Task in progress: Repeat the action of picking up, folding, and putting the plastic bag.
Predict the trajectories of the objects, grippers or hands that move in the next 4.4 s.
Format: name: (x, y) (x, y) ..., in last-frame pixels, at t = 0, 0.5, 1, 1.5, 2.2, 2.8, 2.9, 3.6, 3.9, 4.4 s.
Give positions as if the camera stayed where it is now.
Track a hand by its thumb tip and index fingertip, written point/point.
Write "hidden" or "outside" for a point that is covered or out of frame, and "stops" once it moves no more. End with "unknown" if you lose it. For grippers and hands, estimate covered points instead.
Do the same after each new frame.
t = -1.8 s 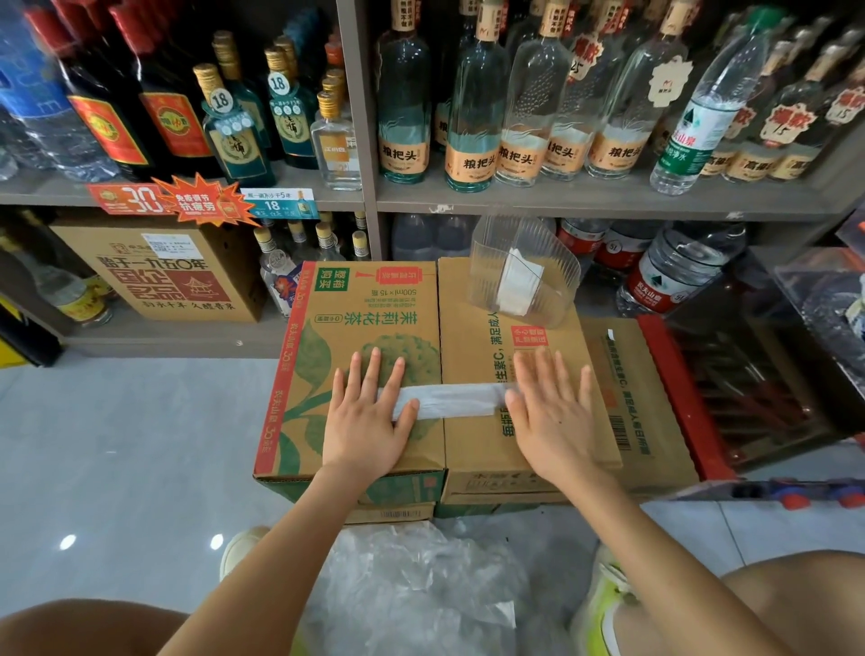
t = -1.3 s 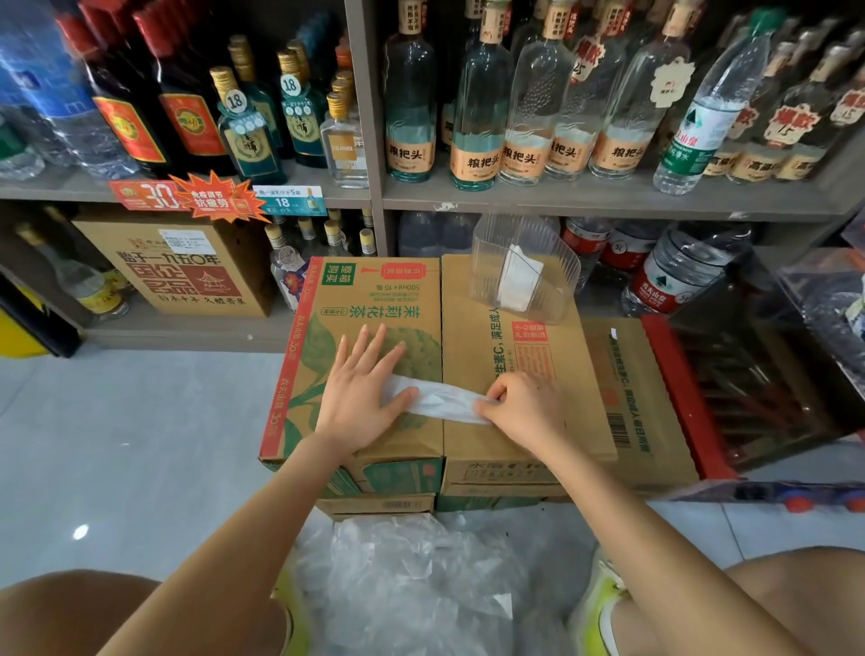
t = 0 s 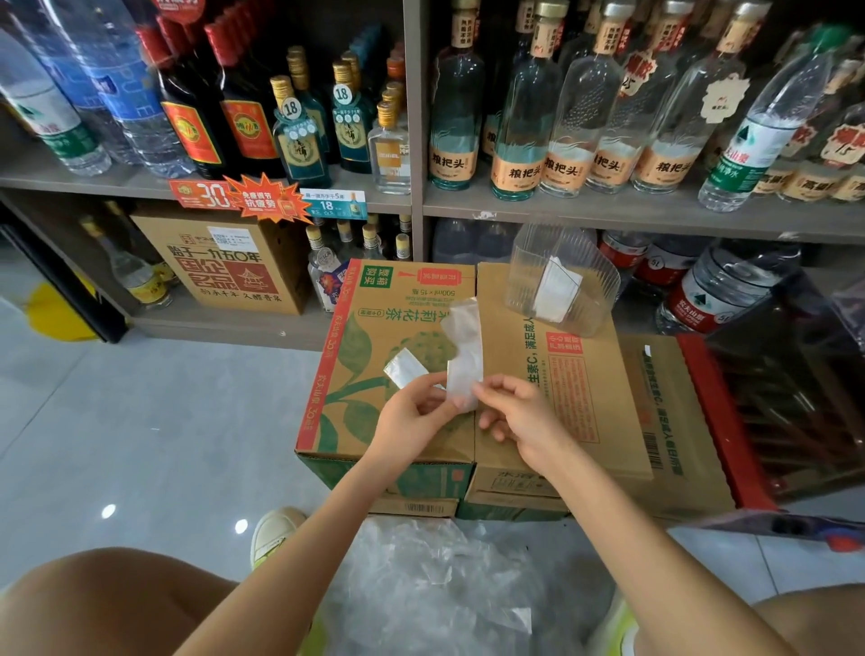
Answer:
translucent white plastic bag: (459, 365) (449, 404) (453, 412) (456, 410) (448, 409) (456, 403) (453, 401) (478, 411) (473, 398) (471, 415)
left hand: (462, 394)/(454, 376) (428, 362)/(406, 353) (417, 367)/(406, 351) (461, 422)/(455, 397) (433, 422)/(432, 392) (434, 420)/(425, 390) (435, 419)/(424, 389) (470, 409)/(470, 399) (466, 399)/(463, 393) (447, 360)/(465, 395)
right hand: (470, 390)/(473, 391) (476, 419)/(479, 419) (481, 415)/(478, 407) (495, 386)/(487, 376) (481, 415)/(475, 393) (485, 396)/(502, 412) (486, 398)/(496, 405) (499, 369)/(502, 363) (476, 406)/(480, 391) (481, 401)/(478, 389)

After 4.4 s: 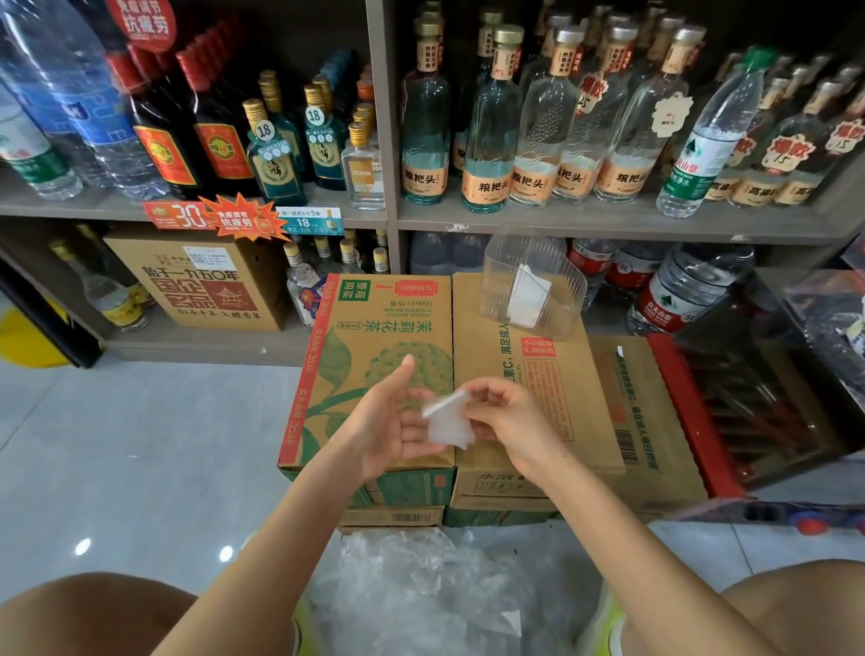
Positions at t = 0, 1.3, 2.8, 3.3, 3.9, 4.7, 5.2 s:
translucent white plastic bag: (449, 419) (553, 271) (525, 310) (529, 298) stops
clear ribbed plastic container: (531, 287) (527, 280) (510, 297) (522, 291) (531, 288) stops
left hand: (423, 367)/(443, 401) (511, 254)/(482, 229) (518, 312)/(491, 266) (516, 301)/(494, 260) (458, 333)/(435, 304) (352, 424)/(347, 396) (351, 426)/(346, 393)
right hand: (458, 406)/(454, 394) (568, 269)/(570, 255) (515, 307)/(519, 278) (532, 294)/(541, 267) (567, 400)/(563, 394) (466, 560)/(490, 533) (458, 549)/(462, 555)

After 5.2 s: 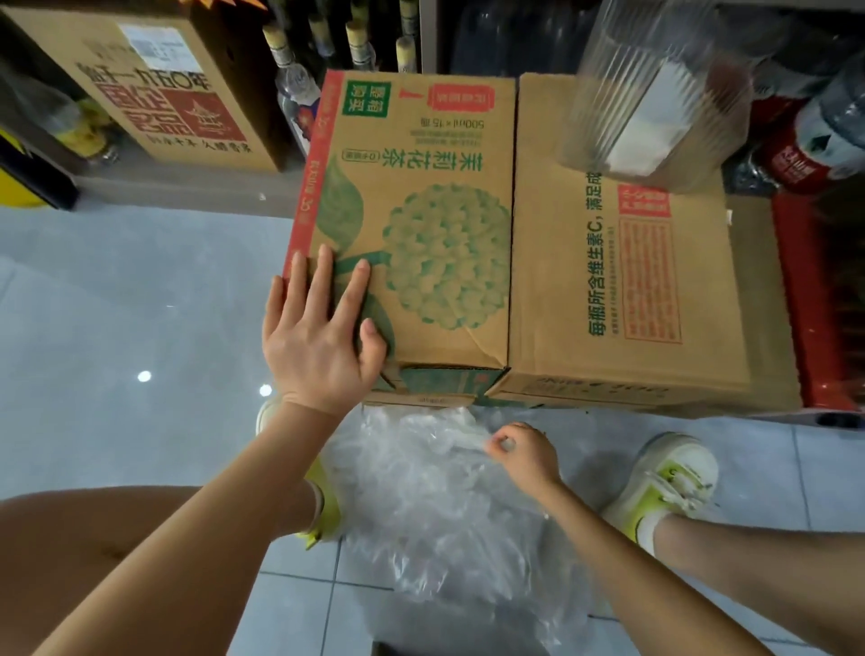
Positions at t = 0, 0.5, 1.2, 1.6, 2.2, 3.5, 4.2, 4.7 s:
translucent white plastic bag: (446, 453) (494, 457) (579, 302) (509, 281) (555, 387) (525, 330) (577, 346) (491, 325)
left hand: (364, 306)/(357, 259) (396, 304)/(413, 284) (603, 245)/(592, 182) (500, 128)/(514, 155) (727, 323)/(603, 173) (429, 200)/(438, 191) (551, 257)/(562, 240) (419, 294)/(441, 273)
right hand: (488, 437)/(492, 443) (584, 430)/(590, 428) (632, 169)/(620, 197) (562, 281)/(583, 206) (607, 212)/(616, 237) (657, 276)/(648, 266) (740, 237)/(695, 180) (589, 294)/(586, 265)

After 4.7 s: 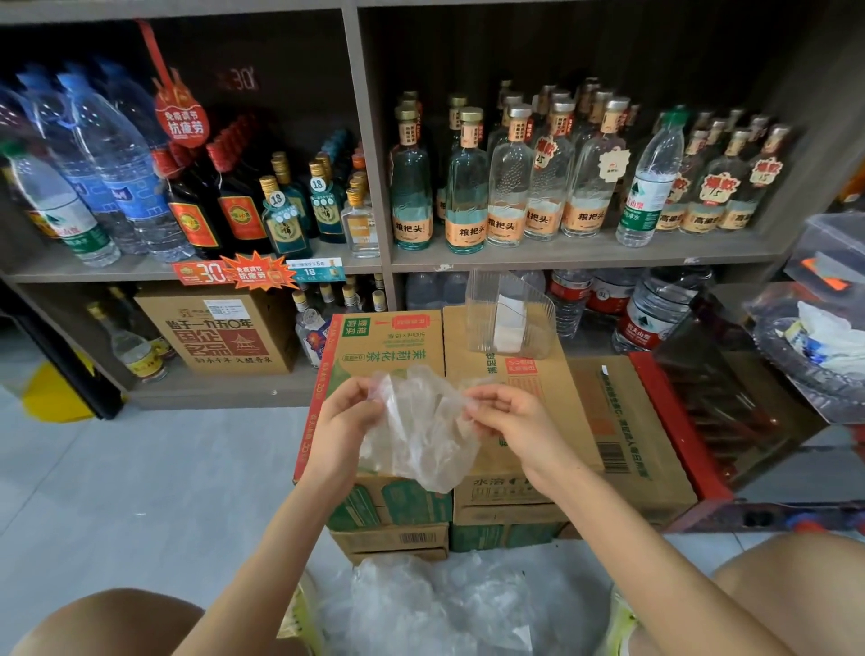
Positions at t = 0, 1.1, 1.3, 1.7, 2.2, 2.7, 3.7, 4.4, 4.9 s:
translucent white plastic bag: (422, 427) (416, 408) (429, 406) (419, 405) (418, 407) (419, 401) (412, 412) (403, 413) (430, 419)
left hand: (384, 413)/(393, 402) (319, 350)/(324, 364) (327, 348)/(332, 358) (345, 344)/(347, 364) (347, 433)/(346, 436) (340, 431)/(343, 429) (340, 456)/(331, 438) (357, 407)/(365, 393) (394, 390)/(388, 366)
right hand: (465, 407)/(460, 393) (546, 381)/(537, 383) (520, 357)/(521, 345) (473, 429)/(489, 409) (498, 419)/(497, 410) (501, 416)/(497, 404) (359, 392)/(347, 373) (400, 369)/(399, 342) (471, 385)/(478, 360)

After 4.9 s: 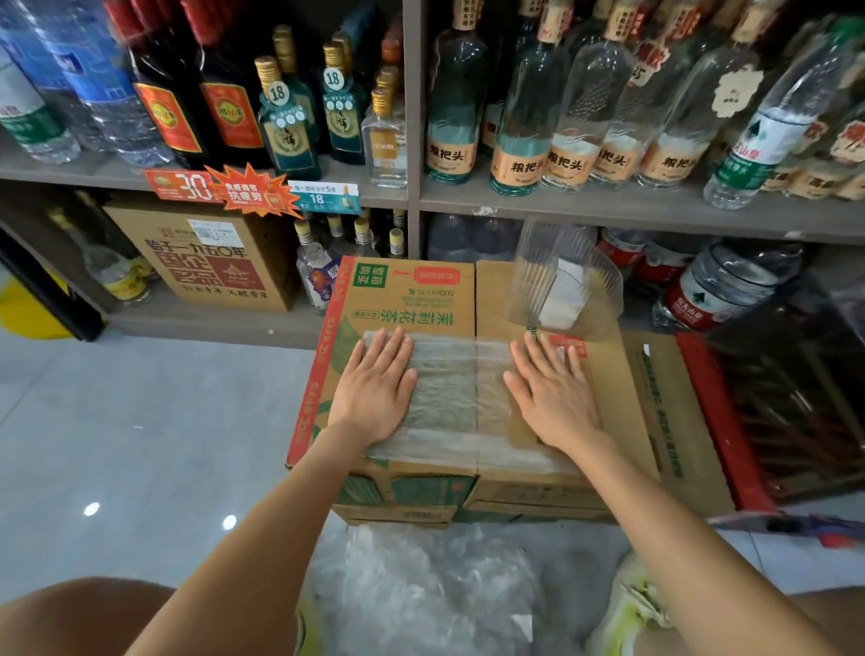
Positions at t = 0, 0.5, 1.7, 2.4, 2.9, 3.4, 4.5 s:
translucent white plastic bag: (453, 402) (446, 396) (450, 417) (445, 404) (462, 403) (472, 405) (475, 406)
left hand: (414, 366)/(406, 330) (419, 415)/(409, 367) (382, 420)/(383, 403) (387, 386)/(382, 372) (433, 405)/(426, 363) stops
right hand: (510, 368)/(516, 334) (433, 422)/(435, 377) (487, 416)/(478, 416) (477, 366)/(474, 377) (485, 366)/(479, 351) (512, 402)/(509, 365) (497, 438)/(492, 429)

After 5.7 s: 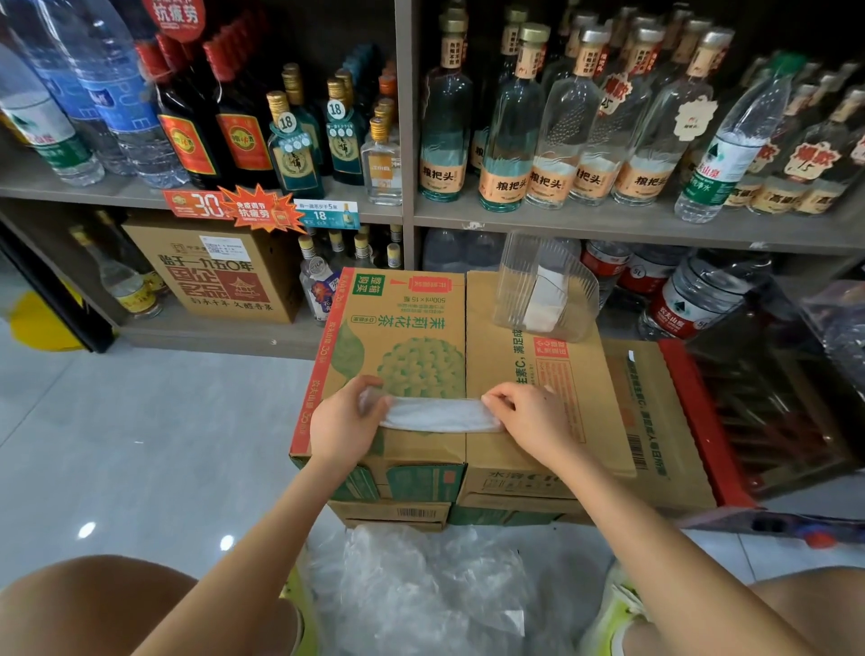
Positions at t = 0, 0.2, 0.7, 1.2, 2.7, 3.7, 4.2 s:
translucent white plastic bag: (439, 414) (434, 415) (454, 414) (467, 411) (451, 417) (431, 370) (421, 393)
left hand: (387, 390)/(379, 379) (368, 397)/(360, 380) (420, 401)/(409, 372) (429, 413)/(412, 369) (438, 415)/(433, 404) (433, 391)/(422, 378) (428, 391)/(410, 372)
right hand: (482, 390)/(479, 394) (481, 389)/(477, 392) (482, 386)/(477, 387) (431, 403)/(429, 377) (497, 418)/(505, 422) (442, 384)/(443, 380) (446, 405)/(447, 410)

